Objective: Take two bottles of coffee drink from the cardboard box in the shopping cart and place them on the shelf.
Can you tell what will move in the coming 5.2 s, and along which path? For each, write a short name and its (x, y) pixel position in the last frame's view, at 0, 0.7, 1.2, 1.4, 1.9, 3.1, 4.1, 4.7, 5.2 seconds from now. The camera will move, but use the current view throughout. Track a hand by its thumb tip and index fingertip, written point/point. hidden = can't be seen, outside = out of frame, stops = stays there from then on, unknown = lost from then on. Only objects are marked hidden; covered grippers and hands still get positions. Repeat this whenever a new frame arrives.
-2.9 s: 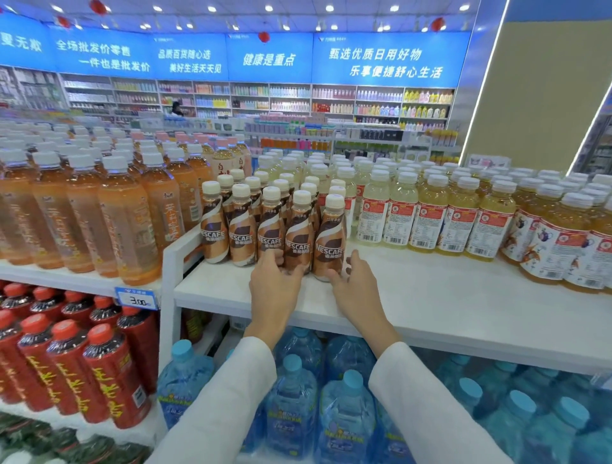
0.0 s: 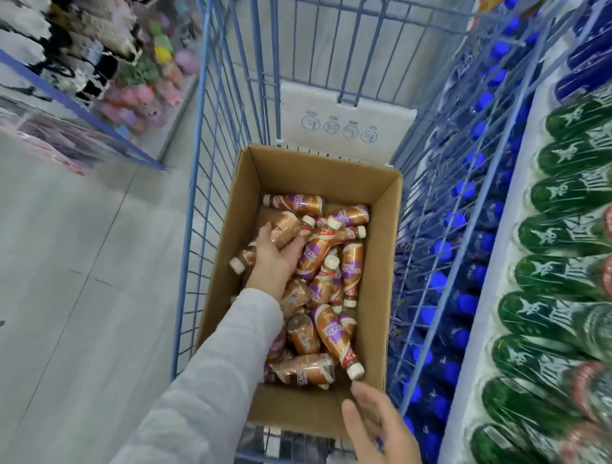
brown-label Nescafe bottle: hidden (179, 370) (170, 429) outside hidden hidden hidden hidden hidden
brown-label Nescafe bottle: (304, 369) (295, 374) (288, 367) (313, 379) outside hidden hidden hidden hidden

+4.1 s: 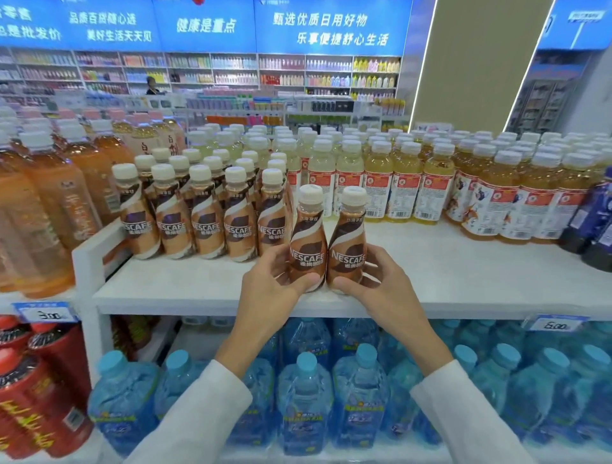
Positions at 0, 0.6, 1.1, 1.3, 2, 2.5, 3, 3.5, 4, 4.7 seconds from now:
brown-label Nescafe bottle: (308, 241) (240, 248) (120, 233) (118, 231) stops
brown-label Nescafe bottle: (347, 241) (280, 244) (158, 233) stops
left hand: (318, 277)/(296, 245) (247, 280)/(222, 252) (137, 265)/(110, 247) (134, 262)/(108, 250) (138, 263)/(109, 257) (71, 362)/(49, 351) outside outside outside outside
right hand: (333, 283)/(352, 246) (264, 280)/(280, 248) (148, 264)/(172, 233) (148, 261)/(175, 231) (146, 259)/(179, 229) (148, 335)/(153, 310) outside outside outside outside

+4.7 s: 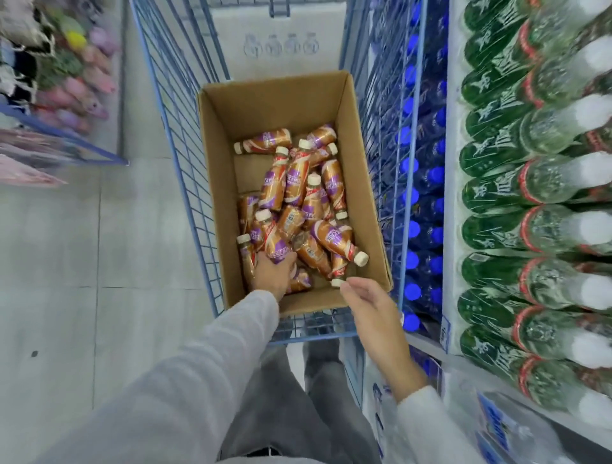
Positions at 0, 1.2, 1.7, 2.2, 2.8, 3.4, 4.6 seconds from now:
purple-label Nescafe bottle: (274, 239) (342, 310) outside hidden hidden hidden hidden
purple-label Nescafe bottle: (337, 241) (445, 365) outside hidden hidden hidden hidden
left hand: (294, 250)/(272, 251) (368, 351)/(346, 301) outside unknown
right hand: (341, 283)/(341, 279) (439, 367)/(453, 331) outside unknown

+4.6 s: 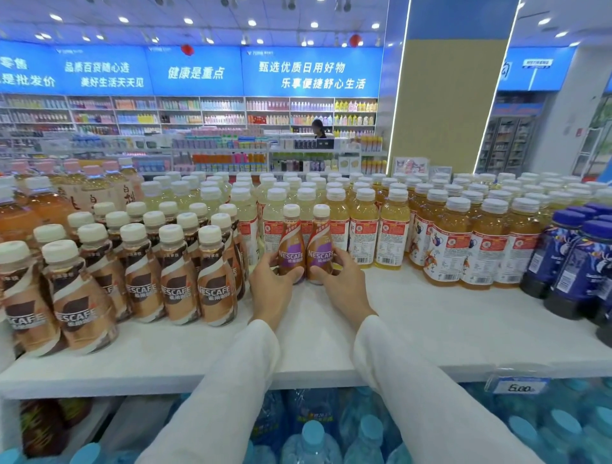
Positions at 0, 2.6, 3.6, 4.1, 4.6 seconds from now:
left hand: (304, 268)/(282, 251) outside unknown
right hand: (312, 269)/(327, 247) outside outside unknown

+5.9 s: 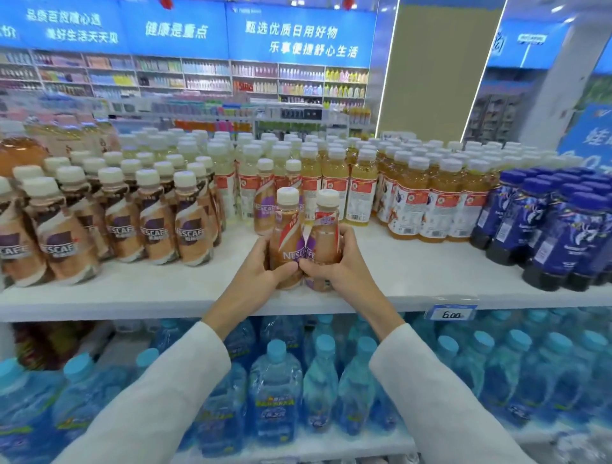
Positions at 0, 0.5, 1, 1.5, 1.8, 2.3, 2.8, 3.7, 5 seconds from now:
purple-label Nescafe bottle: (287, 239) (290, 238) (291, 239) (316, 208) (317, 202) stops
purple-label Nescafe bottle: (323, 241) (326, 240) (327, 240) (344, 212) (344, 206) (343, 202) stops
left hand: (296, 268)/(288, 240) (298, 268)/(279, 245) (306, 271)/(279, 240) (326, 234)/(310, 217) (323, 227)/(307, 216) (325, 222)/(307, 215) (325, 221)/(306, 216) (245, 321)/(244, 313) outside
right hand: (298, 269)/(323, 233) (322, 281)/(328, 245) (315, 276)/(339, 248) (338, 241)/(351, 223) (338, 233)/(349, 214) (338, 227)/(348, 208) (337, 226)/(347, 204) (313, 319)/(312, 300) outside

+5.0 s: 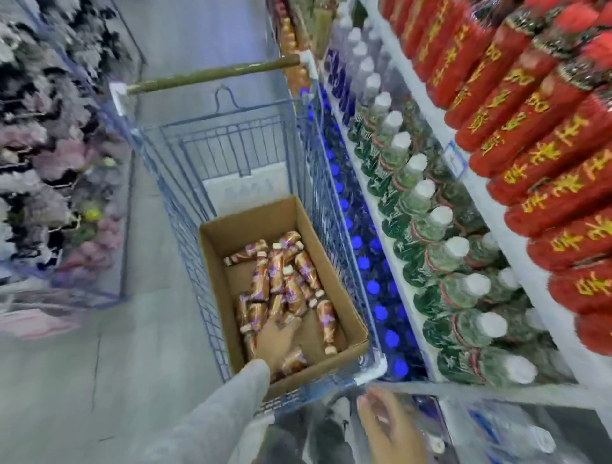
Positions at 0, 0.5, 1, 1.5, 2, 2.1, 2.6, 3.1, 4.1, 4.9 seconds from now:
purple-label Nescafe bottle: (294, 292) (294, 284) (273, 292) (228, 325) (247, 312) (268, 299) (507, 383) hidden hidden hidden
purple-label Nescafe bottle: (276, 270) (276, 270) (276, 270) (274, 263) (287, 267) (314, 272) (570, 427) hidden hidden hidden
left hand: (297, 316)/(288, 321) (307, 293)/(281, 296) (282, 300)/(269, 294) (240, 342)/(229, 329) (261, 326)/(250, 308) (278, 317)/(269, 295) (511, 422)/(508, 378) unknown
right hand: (348, 404)/(351, 387) (346, 355)/(350, 353) (310, 301)/(313, 296) (266, 275)/(286, 265) (275, 281)/(294, 271) (292, 285)/(309, 277) (547, 432)/(570, 417) unknown

